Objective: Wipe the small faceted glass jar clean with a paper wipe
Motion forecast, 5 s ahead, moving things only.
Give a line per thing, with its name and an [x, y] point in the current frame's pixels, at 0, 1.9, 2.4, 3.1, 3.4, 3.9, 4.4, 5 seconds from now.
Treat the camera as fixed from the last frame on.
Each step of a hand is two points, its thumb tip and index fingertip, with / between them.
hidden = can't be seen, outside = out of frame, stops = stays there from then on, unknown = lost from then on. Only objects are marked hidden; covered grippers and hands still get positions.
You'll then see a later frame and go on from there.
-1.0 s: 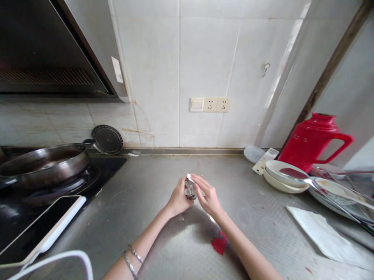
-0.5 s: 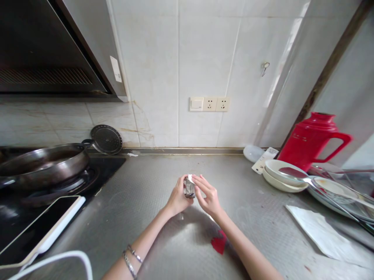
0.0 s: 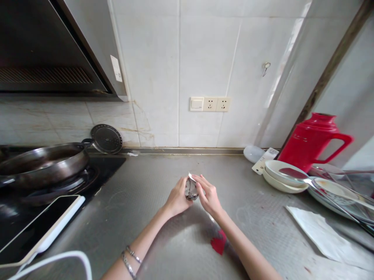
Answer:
small white paper wipe: [191, 177] [188, 177] [187, 178] [188, 176] [185, 182] [189, 172] [190, 172] [196, 179]
right hand: [197, 185]/[189, 177] [195, 189]/[188, 179] [195, 189]/[187, 180] [194, 191]/[187, 180] [192, 195]/[183, 185] [196, 181]/[191, 174] [190, 186]/[191, 174] [197, 176]/[190, 178]

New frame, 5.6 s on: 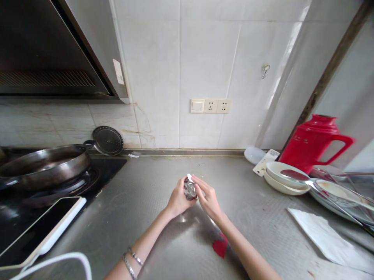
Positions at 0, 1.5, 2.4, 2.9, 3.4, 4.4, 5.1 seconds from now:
small white paper wipe: [190, 177] [186, 186] [188, 182] [189, 180] [190, 178] stops
left hand: [195, 200]/[189, 177] [199, 200]/[197, 184] [198, 197]/[195, 185] [198, 197]/[195, 186] [197, 192]/[194, 183] [196, 202]/[182, 171] [196, 200]/[187, 177]
right hand: [196, 186]/[190, 178] [194, 197]/[186, 187] [195, 191]/[187, 184] [196, 188]/[188, 182] [197, 188]/[190, 181] [194, 184]/[190, 177] [198, 179]/[190, 177]

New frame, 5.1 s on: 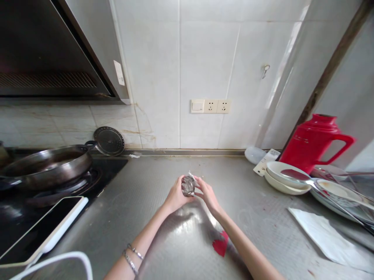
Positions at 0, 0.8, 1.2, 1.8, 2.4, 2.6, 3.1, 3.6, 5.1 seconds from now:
small white paper wipe: [191, 176] [188, 182] [190, 180] [185, 185] [188, 177] [184, 184] [185, 186] [189, 176] [189, 182]
left hand: [196, 199]/[187, 177] [194, 200]/[189, 178] [194, 204]/[192, 180] [197, 196]/[189, 179] [195, 194]/[186, 175] [194, 197]/[186, 177] [193, 197]/[189, 179] [198, 199]/[192, 180] [196, 201]/[193, 182]
right hand: [198, 179]/[191, 177] [196, 192]/[189, 185] [196, 187]/[190, 181] [194, 196]/[186, 187] [193, 194]/[189, 179] [192, 198]/[185, 184] [192, 198]/[185, 186] [192, 189]/[190, 177] [193, 192]/[188, 182]

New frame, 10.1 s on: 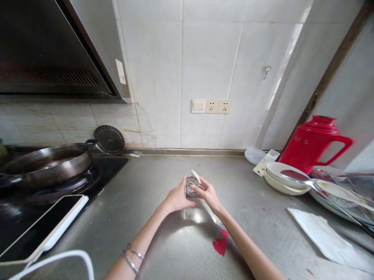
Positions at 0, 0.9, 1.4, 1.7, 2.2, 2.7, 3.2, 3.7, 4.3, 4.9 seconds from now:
small white paper wipe: [195, 176] [190, 177] [191, 176] [190, 180] [190, 180] [187, 182] [187, 182] [193, 173] [193, 175] [187, 173]
right hand: [192, 186]/[192, 175] [195, 191]/[191, 176] [196, 189]/[191, 177] [196, 190]/[189, 179] [196, 189]/[189, 179] [195, 190]/[188, 181] [192, 190]/[187, 182] [199, 179]/[193, 175] [194, 189]/[194, 173] [182, 195]/[186, 173]

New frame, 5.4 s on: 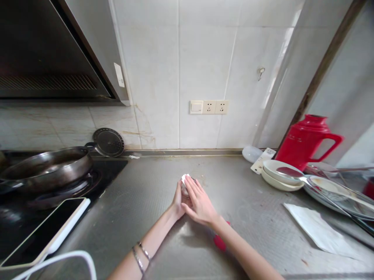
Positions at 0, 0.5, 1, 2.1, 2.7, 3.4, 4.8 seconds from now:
small white paper wipe: [184, 179] [183, 189] [193, 190] [183, 189] [193, 184] [179, 193] [196, 185]
right hand: [183, 205]/[183, 180] [187, 216]/[182, 191] [194, 213]/[191, 190] [181, 226]/[181, 192] [190, 210]/[194, 183] [178, 227]/[177, 197] [204, 199]/[196, 186]

